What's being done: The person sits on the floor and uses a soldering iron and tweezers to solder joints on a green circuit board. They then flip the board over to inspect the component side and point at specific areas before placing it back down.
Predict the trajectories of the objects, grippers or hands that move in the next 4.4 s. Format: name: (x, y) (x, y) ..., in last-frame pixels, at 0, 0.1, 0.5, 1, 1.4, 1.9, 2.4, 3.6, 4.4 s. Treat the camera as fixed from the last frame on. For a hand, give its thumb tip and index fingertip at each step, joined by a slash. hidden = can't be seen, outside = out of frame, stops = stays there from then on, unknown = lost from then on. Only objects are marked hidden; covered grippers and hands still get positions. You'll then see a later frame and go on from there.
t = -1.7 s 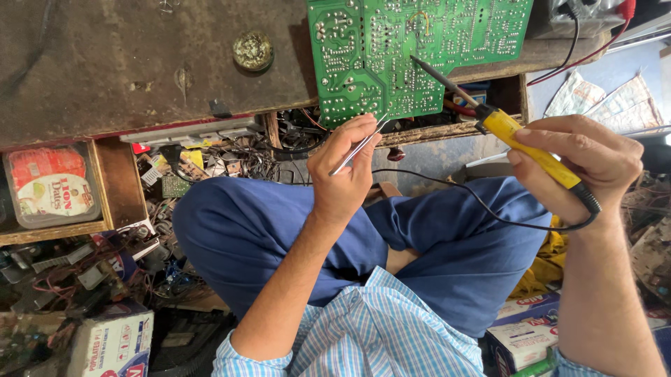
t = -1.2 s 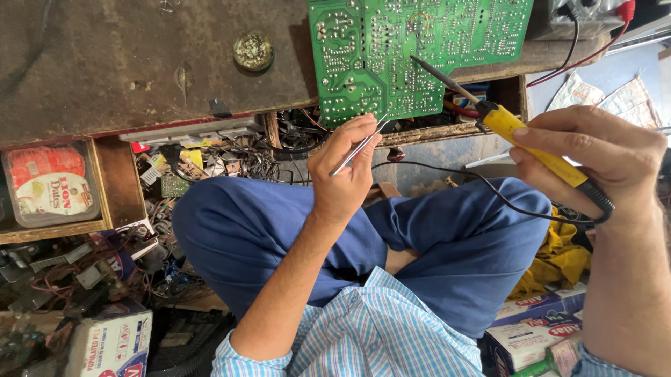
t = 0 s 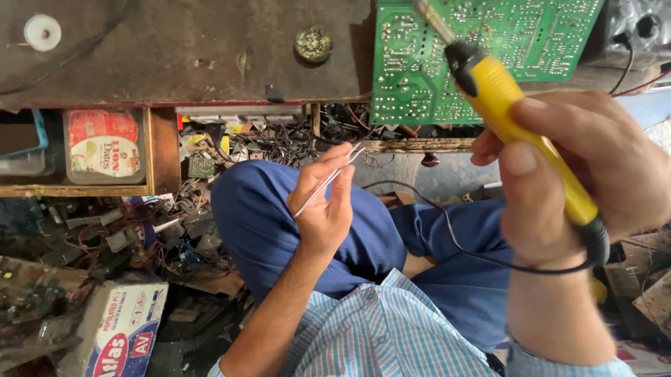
yellow soldering iron: (503, 105) (414, 70) (381, 75) (513, 157) (536, 151) (535, 150) (537, 149) (643, 192) (600, 193)
metal tweezers: (328, 181) (312, 186) (316, 183) (349, 180) (386, 162) (384, 158) (384, 159) (350, 171) (413, 49)
left hand: (349, 168)/(340, 162) (335, 172)/(327, 166) (338, 172)/(329, 163) (369, 171)/(360, 165) (409, 152)/(403, 146) (407, 146)/(401, 142) (406, 147)/(401, 141) (376, 161)/(368, 153) (448, 46)/(435, 40)
right hand: (509, 149)/(508, 118) (428, 104)/(428, 84) (389, 78)/(384, 72) (520, 175)/(540, 158) (544, 173)/(560, 158) (543, 169)/(557, 151) (547, 171)/(560, 151) (666, 252)/(647, 221) (607, 239)/(608, 213)

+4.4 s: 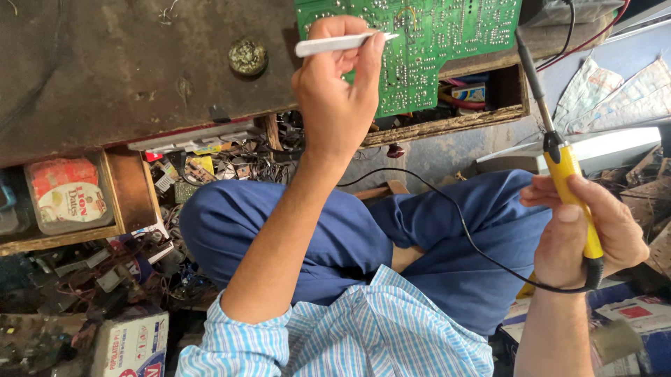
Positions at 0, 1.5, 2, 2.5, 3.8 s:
yellow soldering iron: (561, 162) (482, 159) (473, 150) (489, 149) (455, 137)
metal tweezers: (344, 43) (366, 34) stops
left hand: (378, 35)/(364, 31) (395, 32)/(381, 36) (395, 33)/(378, 36) (389, 31)/(375, 36) (394, 34)/(374, 37)
right hand: (571, 210)/(573, 182) (488, 180)/(503, 164) (477, 169)/(492, 155) (491, 168)/(506, 155) (462, 159)/(469, 146)

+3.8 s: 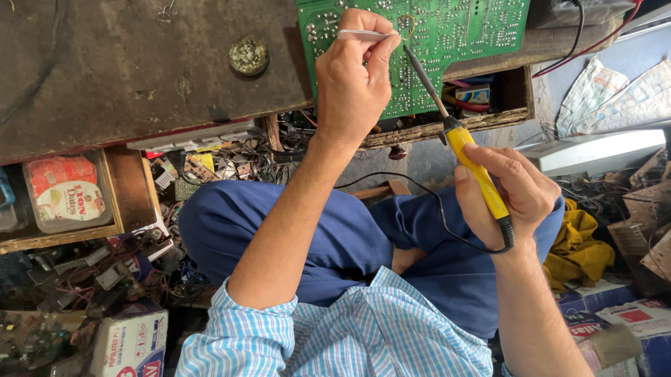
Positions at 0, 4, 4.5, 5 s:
metal tweezers: (367, 36) hidden (90, 58) (90, 58)
left hand: (397, 34)/(376, 37) (133, 58)/(122, 63) (227, 174)/(211, 155) (275, 157)/(274, 132)
right hand: (466, 164)/(473, 150) (397, 114)/(398, 117) (380, 105)/(383, 100) (396, 159)/(396, 148)

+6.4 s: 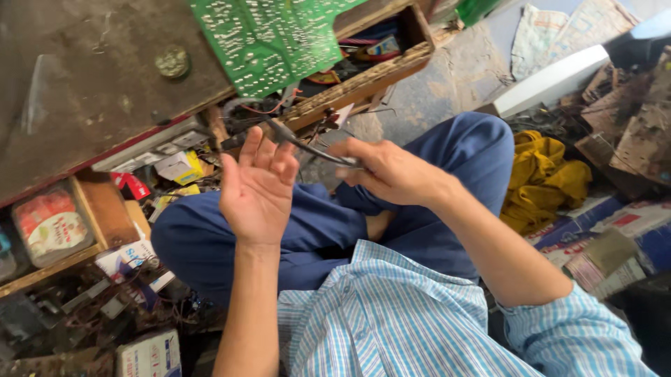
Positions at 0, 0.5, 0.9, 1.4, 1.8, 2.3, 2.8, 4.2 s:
black power cable: (309, 150) (277, 227) (308, 208) (299, 197) (355, 142) (373, 112) (263, 134) (283, 126)
left hand: (233, 162)/(260, 141) (388, 181)/(397, 165) (201, 266)/(262, 232) (323, 171)/(344, 161) (410, 110)/(424, 132) (352, 194)/(331, 196) (387, 132)/(381, 113) (219, 145)/(215, 146)
right hand: (349, 179)/(331, 155) (371, 205)/(320, 129) (505, 69)/(508, 59) (463, 94)/(465, 85) (431, 117)/(431, 108) (429, 148)/(428, 140) (388, 203)/(389, 200) (377, 161)/(381, 149)

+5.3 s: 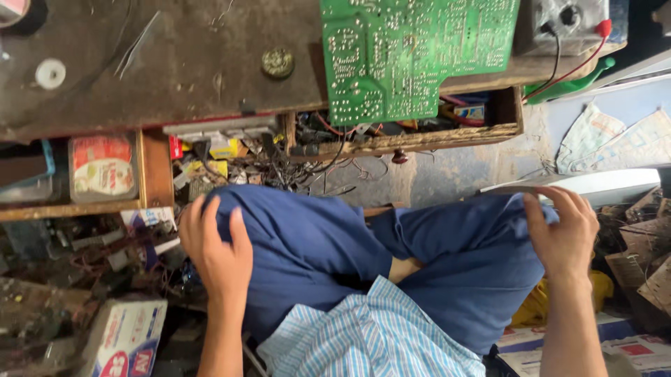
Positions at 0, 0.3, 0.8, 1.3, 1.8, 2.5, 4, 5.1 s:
left hand: (239, 210)/(214, 197) (238, 219)/(193, 208) (228, 205)/(191, 197) (230, 204)/(195, 196) (233, 206)/(195, 197) (234, 204)/(200, 192) (326, 93)/(316, 101) (325, 101)/(308, 104)
right hand: (528, 194)/(538, 191) (512, 201)/(523, 200) (512, 194)/(520, 198) (509, 192)/(516, 195) (512, 193)/(521, 196) (512, 192)/(521, 196) (450, 118)/(451, 118) (445, 114)/(450, 118)

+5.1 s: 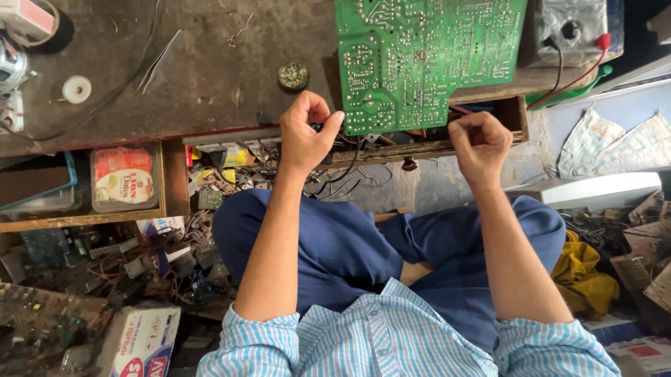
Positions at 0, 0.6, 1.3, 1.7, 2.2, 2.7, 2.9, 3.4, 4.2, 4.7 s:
left hand: (339, 113)/(323, 116) (341, 107)/(326, 110) (340, 115)/(324, 118) (339, 115)/(323, 120) (339, 114)/(325, 118) (341, 110)/(327, 115) (342, 110)/(328, 113) (342, 110)/(328, 114) (342, 109)/(328, 114) (266, 139)/(256, 152)
right hand: (453, 124)/(458, 127) (451, 115)/(455, 112) (620, 355)/(586, 362) (449, 218)/(444, 191) (371, 124)/(404, 115) (368, 115)/(404, 114) (368, 114)/(404, 113) (368, 110)/(403, 114) (365, 108)/(402, 108) (459, 152)/(476, 146)

